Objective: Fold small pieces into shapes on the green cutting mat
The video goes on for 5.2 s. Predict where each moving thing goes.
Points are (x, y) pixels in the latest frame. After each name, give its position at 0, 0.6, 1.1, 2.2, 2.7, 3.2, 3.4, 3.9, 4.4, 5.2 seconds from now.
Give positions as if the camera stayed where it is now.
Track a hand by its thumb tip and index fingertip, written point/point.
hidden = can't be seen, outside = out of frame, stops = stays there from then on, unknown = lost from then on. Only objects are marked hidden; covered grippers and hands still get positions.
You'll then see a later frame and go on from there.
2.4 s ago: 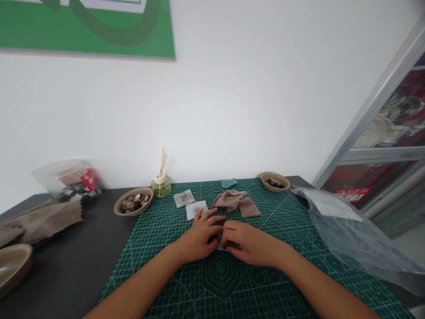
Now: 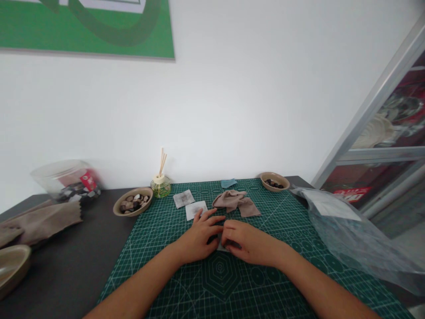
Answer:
left hand: (213, 240)/(229, 236) (213, 240)/(229, 236) (213, 240)/(230, 235) (213, 240)/(228, 236) (215, 240)/(228, 238) (218, 241)/(229, 236) (219, 241)/(229, 235) (222, 238)/(229, 233) stops
right hand: (231, 245)/(225, 247) (231, 242)/(226, 243) (233, 246)/(226, 248) (233, 244)/(224, 240) (229, 245)/(225, 246) (232, 242)/(227, 246) (232, 242)/(227, 247) (232, 238)/(228, 241) (232, 238)/(227, 239) (235, 239)/(230, 240)

